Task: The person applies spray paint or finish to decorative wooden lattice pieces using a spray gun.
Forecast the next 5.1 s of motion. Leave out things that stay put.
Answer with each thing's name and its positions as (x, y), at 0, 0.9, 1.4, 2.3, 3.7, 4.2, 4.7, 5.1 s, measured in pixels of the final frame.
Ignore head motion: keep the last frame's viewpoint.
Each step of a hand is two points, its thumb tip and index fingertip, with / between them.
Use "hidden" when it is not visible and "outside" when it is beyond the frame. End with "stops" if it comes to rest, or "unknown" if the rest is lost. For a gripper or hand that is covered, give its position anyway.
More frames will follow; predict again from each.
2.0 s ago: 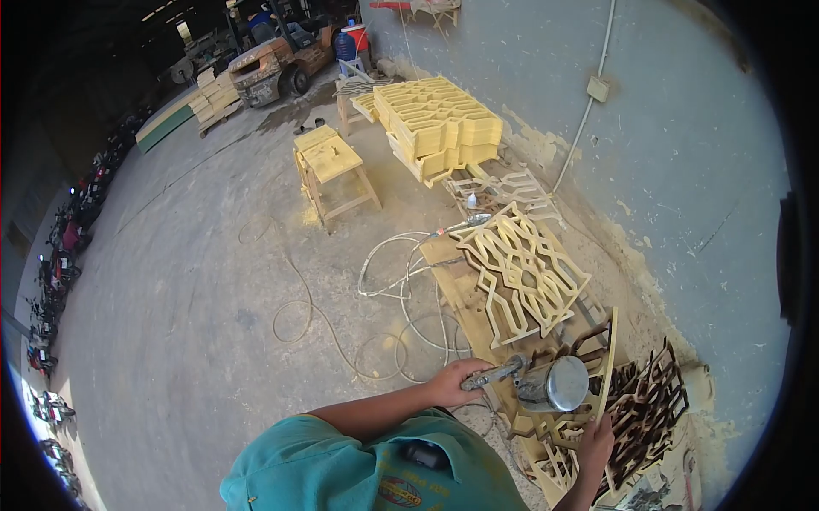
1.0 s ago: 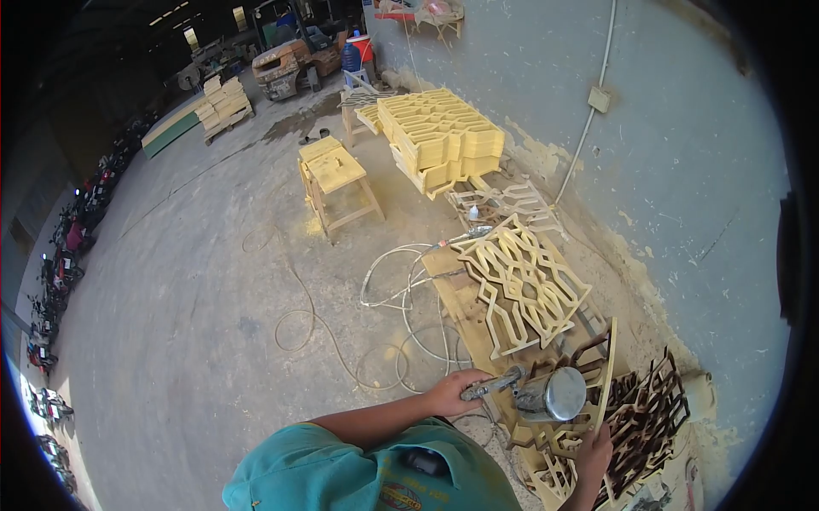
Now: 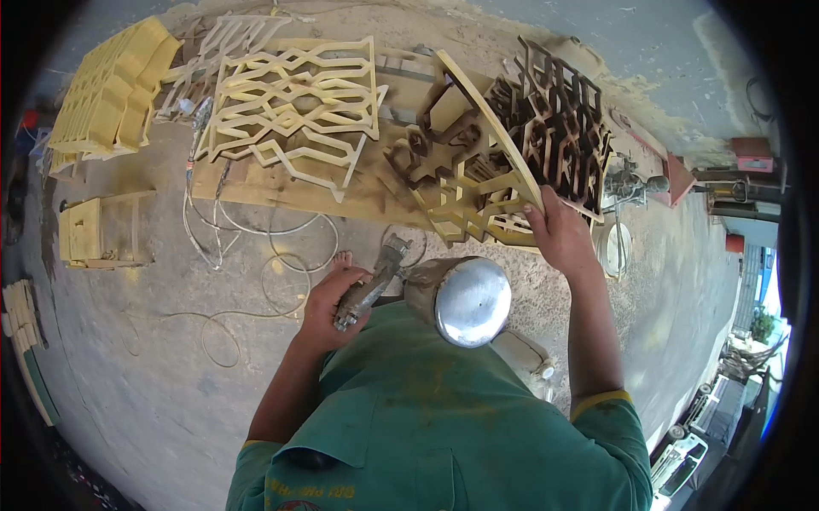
metal spray gun with paint cup: (416, 290) (376, 245) (375, 236) (441, 324) (463, 340) (438, 310) (431, 280) (443, 290)
partly stained wooden lattice panel: (467, 160) (458, 167) (459, 165) (513, 204) (499, 236) (479, 218) (472, 213) (487, 221)
left hand: (366, 308)/(367, 275) (324, 243)/(340, 217) (327, 239)/(339, 216) (361, 299)/(394, 261) (382, 316)/(420, 279) (366, 294)/(397, 264) (374, 279)/(390, 249) (384, 285)/(408, 255)
right hand: (530, 206)/(542, 203) (514, 215)/(531, 219) (516, 214)/(530, 213) (598, 278)/(615, 277) (590, 315)/(609, 307) (556, 270)/(569, 258) (573, 249)/(574, 236) (593, 257)/(610, 273)

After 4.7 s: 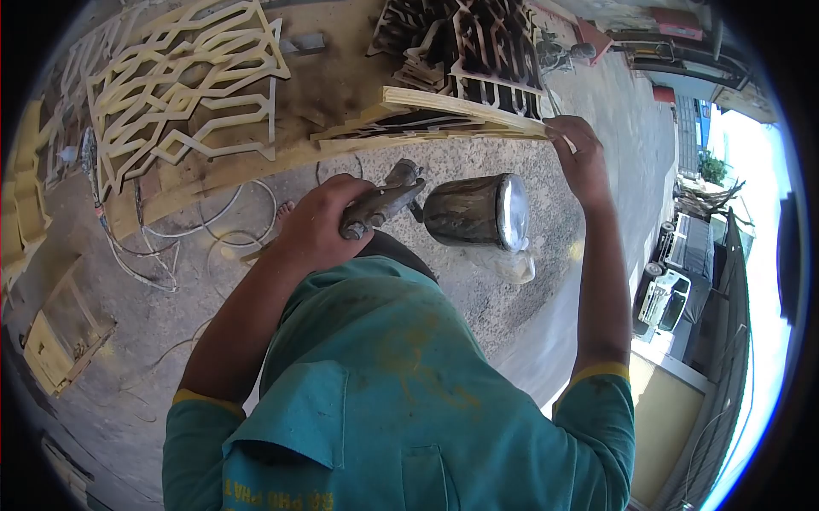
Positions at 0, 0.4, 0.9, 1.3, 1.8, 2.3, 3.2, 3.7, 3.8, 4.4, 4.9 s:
metal spray gun with paint cup: (430, 208) (453, 216) (433, 207) (433, 206) (474, 215) (466, 213) (486, 207) (472, 203) (480, 207) (495, 213) (499, 206)
left hand: (368, 230)/(372, 191) (385, 234)/(399, 191) (366, 230)/(374, 188) (366, 230)/(375, 186) (396, 230)/(410, 184) (392, 232)/(404, 187) (410, 224)/(424, 176) (401, 219)/(410, 173) (407, 220)/(419, 175) (420, 222)/(433, 177) (424, 224)/(444, 178)
right hand: (553, 136)/(551, 123) (563, 137)/(579, 148) (567, 135)/(564, 145) (573, 139)/(567, 144) (572, 139)/(566, 144) (572, 138)/(567, 145) (571, 137)/(567, 146) (571, 138)/(567, 146) (571, 138)/(567, 147) (573, 139)/(567, 146) (571, 138)/(566, 138)

